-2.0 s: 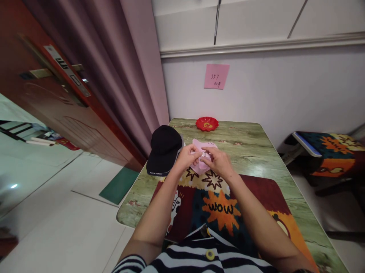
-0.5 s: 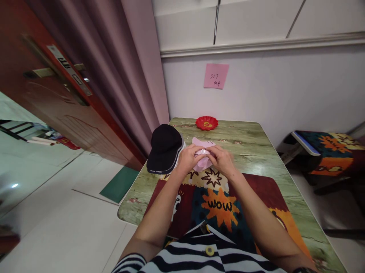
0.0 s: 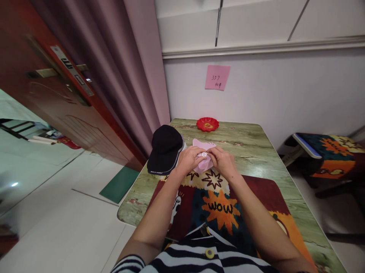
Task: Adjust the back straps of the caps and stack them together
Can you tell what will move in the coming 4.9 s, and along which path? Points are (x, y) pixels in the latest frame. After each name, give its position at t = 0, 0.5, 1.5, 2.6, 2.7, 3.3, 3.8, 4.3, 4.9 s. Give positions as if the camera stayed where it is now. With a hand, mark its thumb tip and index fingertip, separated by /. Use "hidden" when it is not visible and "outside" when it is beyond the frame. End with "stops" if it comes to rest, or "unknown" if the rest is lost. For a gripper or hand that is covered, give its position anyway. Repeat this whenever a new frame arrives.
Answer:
pink baseball cap: (204, 155) (204, 157) (203, 161) (204, 161) (206, 166) (212, 189) (212, 197) (220, 183) (260, 142)
left hand: (206, 157)/(207, 154) (205, 158)/(206, 153) (204, 159)/(200, 161) (189, 164)/(195, 159) (191, 164)/(194, 159) (186, 164)/(194, 161) (191, 168)/(198, 168) (201, 172)/(205, 172) (210, 173)/(208, 168)
right hand: (209, 154)/(206, 153) (209, 154)/(207, 157) (209, 156)/(210, 160) (221, 164)/(217, 156) (222, 162)/(219, 160) (242, 173)/(235, 171) (234, 180)/(218, 174) (248, 171)/(227, 168) (271, 161)/(272, 158)

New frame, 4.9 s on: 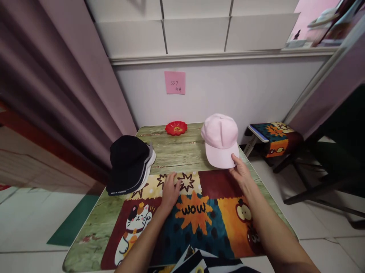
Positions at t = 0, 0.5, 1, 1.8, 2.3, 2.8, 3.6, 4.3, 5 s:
pink baseball cap: (220, 140) (223, 150) stops
black baseball cap: (128, 162) (128, 162) (128, 162) (128, 162) (132, 163) (133, 164) (157, 163) (178, 174) (173, 172)
left hand: (180, 179)/(179, 174) (180, 183)/(181, 179) (180, 182)/(181, 179) (183, 188)/(182, 180) (123, 148)/(114, 149) (131, 148)/(120, 144) (140, 146)/(138, 149) (172, 164)/(175, 158) (165, 162)/(165, 160)
right hand: (231, 155)/(232, 151) (233, 159)/(238, 159) (231, 157)/(246, 151) (218, 164)/(232, 157) unknown

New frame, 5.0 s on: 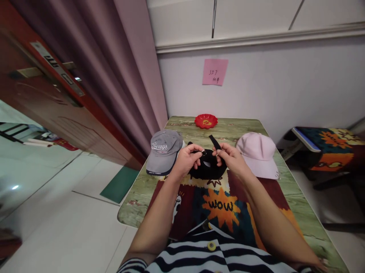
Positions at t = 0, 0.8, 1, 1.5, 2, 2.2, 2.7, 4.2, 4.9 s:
right hand: (214, 149)/(213, 151) (208, 148)/(209, 153) (216, 145)/(212, 147) (208, 152)/(210, 156) (211, 159)/(212, 157) (214, 152)/(213, 150) (207, 150)/(208, 152) (204, 156)/(204, 148) (202, 157)/(200, 150)

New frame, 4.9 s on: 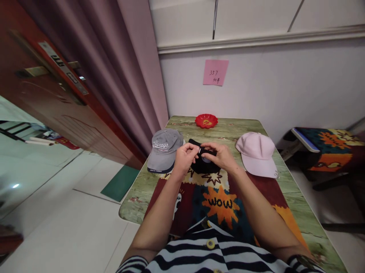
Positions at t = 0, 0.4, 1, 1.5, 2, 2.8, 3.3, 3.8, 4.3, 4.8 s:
left hand: (200, 148)/(199, 151) (195, 147)/(193, 149) (202, 150)/(197, 153) (204, 152)/(202, 153) (205, 152)/(202, 151) (205, 150)/(200, 151) (207, 150)/(202, 152) stops
right hand: (202, 155)/(200, 148) (202, 154)/(200, 149) (206, 153)/(203, 153) (207, 150)/(209, 153) (208, 150)/(210, 153) (202, 154)/(204, 154) (206, 152)/(209, 154) (207, 154)/(210, 156) (207, 154)/(210, 156) (204, 155)/(208, 154)

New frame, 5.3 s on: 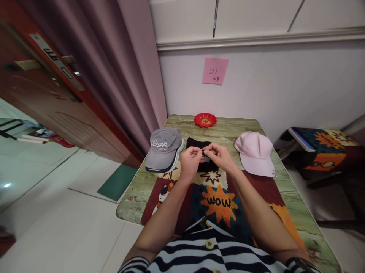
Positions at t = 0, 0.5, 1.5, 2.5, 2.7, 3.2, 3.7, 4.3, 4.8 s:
left hand: (205, 150)/(202, 152) (205, 153)/(203, 153) (204, 154)/(201, 154) (188, 152)/(188, 149) (194, 151)/(197, 145) (202, 155)/(197, 157) (188, 147)/(190, 146) (205, 160)/(204, 151) (203, 153)/(196, 154)
right hand: (204, 152)/(205, 154) (207, 153)/(208, 155) (205, 156)/(199, 149) (206, 156)/(204, 152) (205, 154)/(204, 155) (205, 155)/(206, 159) (221, 149)/(215, 148) (208, 156)/(207, 157) (202, 156)/(199, 151)

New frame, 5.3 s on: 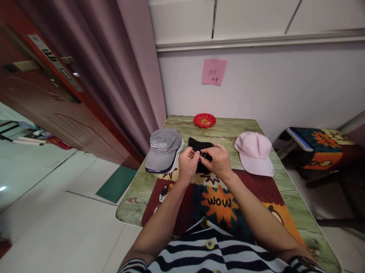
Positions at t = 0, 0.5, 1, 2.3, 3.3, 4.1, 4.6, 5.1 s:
black baseball cap: (202, 155) (203, 156) (204, 158) (208, 166) (201, 177) (259, 140) (259, 143) (257, 149)
left hand: (200, 152)/(195, 157) (196, 154)/(191, 141) (205, 157)/(203, 156) (179, 144)/(184, 144) (179, 152)/(193, 148) (209, 177)/(209, 176) stops
right hand: (201, 155)/(200, 154) (212, 166)/(212, 154) (211, 158)/(215, 161) (228, 147)/(223, 146) (230, 162)/(212, 163) (273, 153)/(274, 152) (275, 157)/(276, 157) (274, 161)/(275, 162)

